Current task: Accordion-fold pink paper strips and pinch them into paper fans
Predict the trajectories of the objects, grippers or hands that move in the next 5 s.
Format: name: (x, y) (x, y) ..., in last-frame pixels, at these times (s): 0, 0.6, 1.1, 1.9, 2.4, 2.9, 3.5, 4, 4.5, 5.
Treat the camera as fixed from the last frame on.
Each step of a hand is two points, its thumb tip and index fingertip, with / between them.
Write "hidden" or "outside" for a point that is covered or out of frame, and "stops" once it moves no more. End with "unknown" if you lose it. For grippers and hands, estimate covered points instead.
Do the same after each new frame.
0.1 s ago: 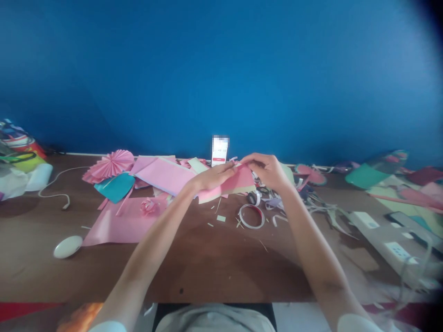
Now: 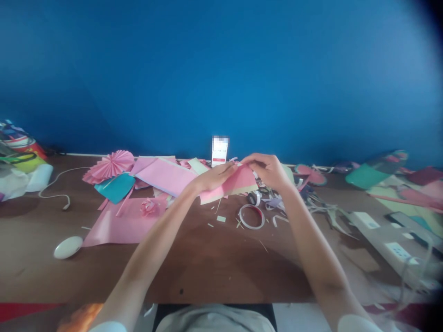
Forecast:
left hand: (236, 167)/(238, 162) (241, 167)/(235, 174) (239, 163)/(240, 171) (242, 165)/(245, 171) (239, 169)/(237, 176) (240, 174)/(234, 178) (239, 171)/(240, 174) (238, 175)/(235, 179) (235, 176)/(231, 183) (234, 182)/(234, 184)
right hand: (252, 163)/(241, 165) (245, 163)/(242, 163) (243, 163)/(242, 165) (244, 163)/(244, 167) (240, 167)/(240, 168) (243, 164)/(242, 168) (240, 166)/(239, 168) (240, 167)/(239, 165) (241, 171)/(239, 173) (241, 174)/(239, 180)

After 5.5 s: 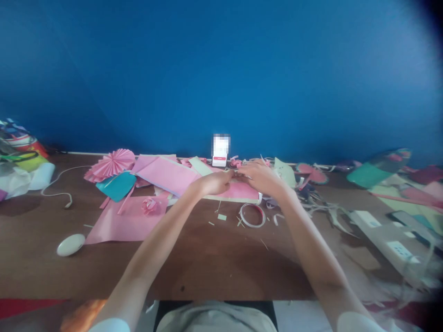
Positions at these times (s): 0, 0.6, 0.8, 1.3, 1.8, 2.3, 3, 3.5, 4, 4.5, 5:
left hand: (229, 185)/(235, 181) (228, 181)/(231, 184) (226, 184)/(233, 184) (231, 183)/(233, 183) (236, 174)/(238, 178) (234, 176)/(229, 181) (236, 176)/(235, 179) (236, 176)/(233, 181) (232, 174)/(227, 181) (236, 175)/(233, 180) (228, 178)/(223, 184)

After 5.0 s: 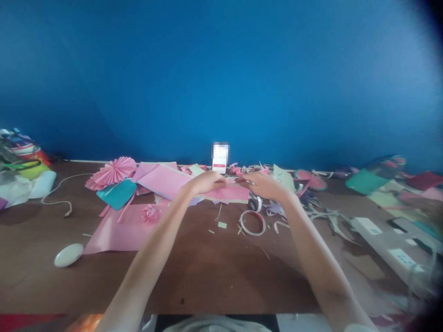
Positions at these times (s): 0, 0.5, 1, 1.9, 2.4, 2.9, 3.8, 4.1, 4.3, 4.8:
pink paper sheet with pale yellow backing: (228, 192) (230, 192) (233, 194) (232, 191) (231, 191) (235, 195) (235, 192) (240, 199) (240, 199) (230, 190)
left hand: (228, 185)/(223, 191) (230, 185)/(226, 189) (232, 187)/(232, 187) (232, 184)/(230, 183) (230, 182)/(229, 184) (234, 184)/(233, 188) (225, 182)/(224, 186) (229, 183)/(227, 187) (232, 187)/(233, 191) (216, 178)/(215, 183)
right hand: (242, 182)/(237, 184) (241, 183)/(237, 186) (239, 185)/(236, 188) (239, 183)/(235, 184) (242, 182)/(236, 184) (237, 183)/(232, 183) (243, 181)/(241, 185) (239, 186)/(234, 189) (236, 186)/(231, 188) (249, 179)/(250, 184)

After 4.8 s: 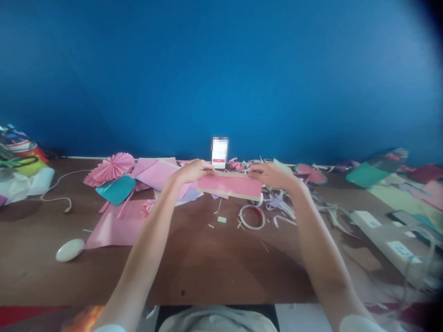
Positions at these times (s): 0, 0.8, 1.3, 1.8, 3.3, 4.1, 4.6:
left hand: (216, 173)/(214, 178) (213, 178)/(218, 178) (217, 190)/(219, 188) (217, 195)/(217, 194) (221, 194)/(216, 197) (216, 192)/(218, 191) (221, 176)/(218, 180)
right hand: (249, 174)/(250, 179) (238, 181)/(235, 181) (242, 190)/(234, 191) (239, 191)/(233, 192) (236, 194)/(232, 195) (240, 194)/(235, 196) (235, 173)/(235, 174)

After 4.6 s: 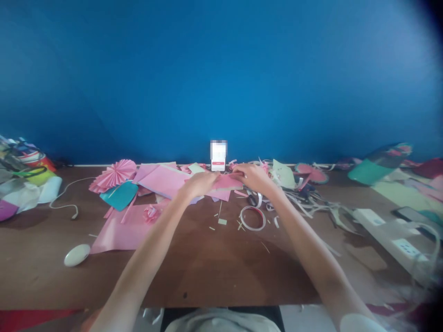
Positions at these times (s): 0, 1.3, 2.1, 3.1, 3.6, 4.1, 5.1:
left hand: (218, 179)/(216, 182) (227, 170)/(231, 175) (224, 173)/(229, 178) (224, 178)/(226, 184) (225, 178)/(226, 183) (226, 180)/(228, 184) (223, 178)/(225, 184)
right hand: (231, 175)/(231, 176) (233, 170)/(227, 169) (233, 170)/(228, 169) (234, 176)/(227, 173) (236, 173)/(225, 162) (234, 176)/(224, 170) (236, 175)/(226, 170)

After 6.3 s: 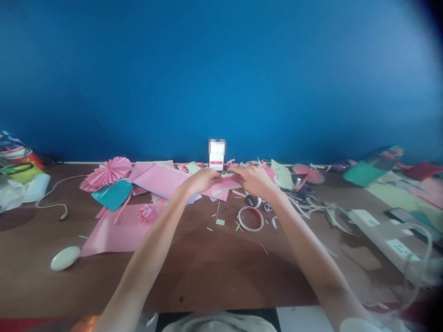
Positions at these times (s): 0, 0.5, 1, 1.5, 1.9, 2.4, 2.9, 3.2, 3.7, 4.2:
right hand: (238, 176)/(227, 170) (237, 177)/(229, 174) (238, 178)/(234, 179) (230, 183)/(229, 185) (230, 184)/(226, 183) (231, 185)/(225, 184) (229, 187)/(228, 187) (231, 186)/(226, 186) (230, 185)/(226, 184) (228, 179)/(223, 177)

